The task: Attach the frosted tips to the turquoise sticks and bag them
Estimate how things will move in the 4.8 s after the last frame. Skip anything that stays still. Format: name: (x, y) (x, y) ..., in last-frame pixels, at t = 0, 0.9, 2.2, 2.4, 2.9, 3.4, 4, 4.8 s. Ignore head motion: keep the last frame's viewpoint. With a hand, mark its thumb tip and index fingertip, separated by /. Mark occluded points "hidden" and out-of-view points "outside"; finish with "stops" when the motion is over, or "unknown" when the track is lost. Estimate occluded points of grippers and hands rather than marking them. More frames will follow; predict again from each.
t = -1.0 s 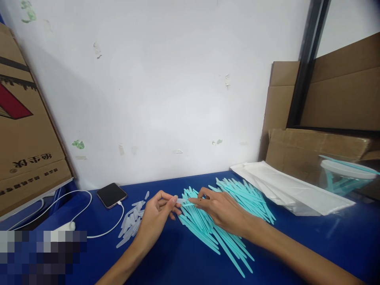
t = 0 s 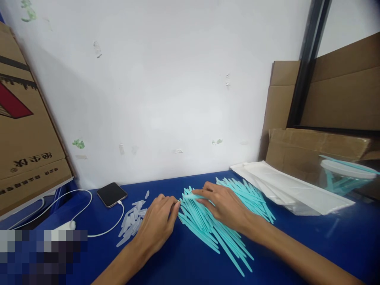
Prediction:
turquoise plastic stick: hidden hidden (199, 211) (198, 209) (199, 206) (201, 205) (209, 191) (229, 189)
frosted plastic tip: hidden hidden (179, 206) (181, 209) (183, 207) (188, 206) (195, 190) (218, 184)
left hand: (180, 203)/(178, 215) (173, 208)/(169, 214) (181, 200)/(180, 204) (183, 201)/(181, 207) (183, 200)/(181, 208) (187, 204)/(185, 215) (181, 202)/(182, 208) (162, 213)/(158, 222)
right hand: (200, 199)/(193, 192) (213, 205)/(217, 209) (196, 215)/(190, 209) (195, 212)/(190, 207) (196, 210)/(190, 205) (197, 210)/(189, 197) (202, 193)/(199, 188) (218, 184)/(219, 183)

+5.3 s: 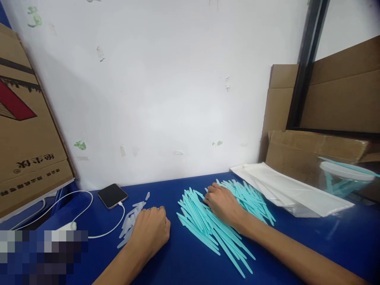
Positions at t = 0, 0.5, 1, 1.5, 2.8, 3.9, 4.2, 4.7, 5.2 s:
turquoise plastic stick: (216, 200) (205, 194) (201, 198) (198, 203) (198, 211) hidden hidden hidden hidden
frosted plastic tip: hidden hidden hidden (177, 203) (183, 211) hidden hidden hidden hidden
turquoise plastic stick: hidden hidden hidden hidden hidden hidden hidden (218, 218) (205, 198)
left hand: (163, 216)/(161, 222) (175, 210)/(175, 216) (174, 206)/(177, 206) (173, 205)/(177, 203) (177, 210)/(177, 211) (167, 209)/(169, 204) (158, 207)/(158, 209) (160, 207)/(165, 209) (158, 208)/(165, 211)
right hand: (206, 199)/(209, 204) (206, 191)/(206, 195) (202, 197)/(201, 200) (202, 198)/(201, 202) (198, 206)/(198, 212) (214, 192)/(219, 197) (219, 213)/(232, 219) (220, 215)/(228, 220) (203, 197)/(203, 199)

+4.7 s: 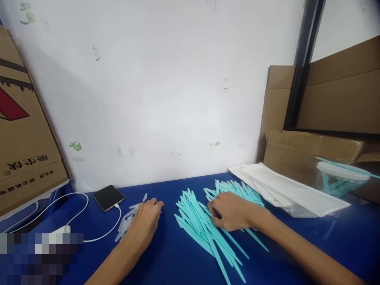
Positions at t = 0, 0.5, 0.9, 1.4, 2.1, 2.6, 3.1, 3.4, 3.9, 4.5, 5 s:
turquoise plastic stick: (216, 219) (203, 199) (201, 202) (200, 205) (198, 206) (195, 201) (196, 201) (196, 210) hidden hidden hidden
frosted plastic tip: hidden hidden hidden hidden (176, 205) (175, 203) (178, 203) (185, 212) hidden hidden hidden
left hand: (158, 209)/(163, 210) (155, 210)/(162, 213) (154, 207)/(160, 208) (153, 207)/(155, 215) (170, 207)/(175, 208) (168, 205)/(177, 205) (172, 206)/(180, 202) (178, 213)/(187, 209) (163, 207)/(160, 210) (162, 213)/(162, 214) (175, 210)/(177, 208)
right hand: (218, 217)/(226, 221) (201, 199)/(201, 201) (199, 203)/(197, 205) (199, 206)/(199, 209) (198, 208)/(194, 205) (200, 201)/(193, 203) (200, 201)/(193, 201) (195, 211)/(187, 209) (219, 186)/(218, 190) (210, 212)/(219, 216) (217, 212)/(222, 216)

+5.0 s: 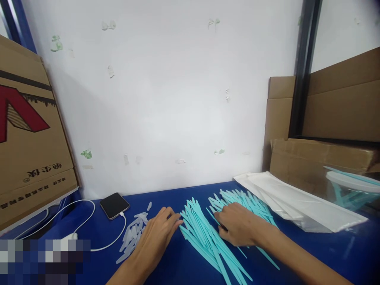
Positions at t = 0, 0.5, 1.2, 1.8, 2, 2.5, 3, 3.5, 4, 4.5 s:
turquoise plastic stick: (225, 231) (201, 213) (202, 211) hidden hidden hidden hidden hidden hidden hidden
turquoise plastic stick: hidden hidden hidden hidden hidden (212, 225) (200, 205) (196, 206) (198, 205) (199, 204)
frosted plastic tip: hidden hidden hidden hidden hidden hidden hidden (176, 213) (182, 214) (185, 215)
left hand: (180, 220)/(182, 218) (179, 215)/(182, 208) (180, 219)/(183, 206) (157, 220)/(156, 212) (154, 223)/(162, 220) (160, 218)/(166, 220) (169, 213)/(175, 204) (173, 215)/(180, 210) (175, 218)/(186, 211) (181, 218)/(192, 210)
right hand: (222, 223)/(229, 228) (205, 216)/(210, 219) (206, 211)/(207, 215) (225, 201)/(227, 202) (207, 214)/(219, 223) (209, 217)/(217, 229) (210, 198)/(219, 213) (212, 192)/(219, 209) (211, 191)/(215, 205) (213, 189)/(214, 201)

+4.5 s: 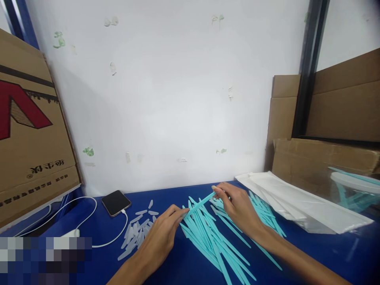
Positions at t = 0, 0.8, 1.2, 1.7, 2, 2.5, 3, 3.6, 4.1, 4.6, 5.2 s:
turquoise plastic stick: (201, 203) (198, 204) (214, 180) hidden hidden hidden hidden hidden hidden hidden hidden
frosted plastic tip: (187, 213) (182, 212) (197, 187) hidden hidden hidden hidden hidden hidden hidden hidden
turquoise plastic stick: hidden hidden hidden hidden hidden (215, 219) (201, 204) (196, 202) (193, 203) (194, 203) (214, 196)
frosted plastic tip: hidden hidden hidden hidden hidden hidden (170, 217) (172, 209) (170, 207) (174, 205) (200, 188)
left hand: (183, 217)/(193, 209) (181, 214)/(186, 202) (171, 214)/(178, 205) (161, 216)/(161, 205) (157, 214)/(157, 204) (161, 217)/(169, 210) (168, 215)/(169, 218) (170, 211)/(172, 210) (174, 204)/(173, 204) (176, 203)/(174, 202) (166, 213)/(169, 206)
right hand: (216, 188)/(216, 200) (213, 190)/(217, 208) (235, 168)/(238, 184) (225, 174)/(223, 185) (219, 186)/(229, 206) (207, 213)/(212, 216) (212, 200)/(213, 203) (210, 198)/(211, 202) (210, 197)/(209, 200) (210, 199)/(208, 201) (214, 195)/(215, 199)

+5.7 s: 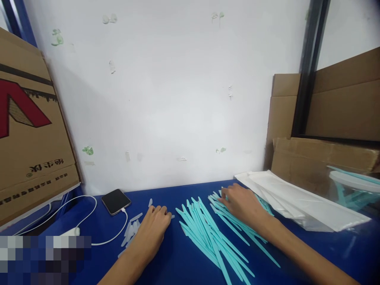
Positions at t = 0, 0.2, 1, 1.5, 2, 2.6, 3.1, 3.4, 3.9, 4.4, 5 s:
turquoise plastic stick: hidden (214, 222) (197, 201) (197, 204) (206, 215) hidden hidden hidden hidden hidden hidden
frosted plastic tip: (171, 217) (170, 217) (174, 202) (179, 207) (191, 216) hidden hidden hidden hidden hidden hidden
turquoise plastic stick: hidden hidden hidden hidden hidden hidden (216, 225) (216, 225) (198, 210) (196, 210) (221, 200)
frosted plastic tip: hidden hidden hidden hidden hidden hidden hidden hidden (175, 207) (176, 207) (206, 194)
left hand: (158, 221)/(168, 225) (159, 221)/(168, 222) (171, 204)/(177, 202) (175, 207)/(182, 205) (185, 217)/(193, 210) (162, 207)/(158, 201) unknown
right hand: (221, 199)/(226, 202) (209, 211)/(217, 219) (214, 201)/(213, 201) (214, 201)/(215, 205) (203, 216)/(207, 217) (226, 202)/(230, 203) (213, 218)/(218, 224) (215, 219)/(222, 226) (206, 210)/(207, 213) (206, 211)/(206, 214) (226, 199)/(228, 204)

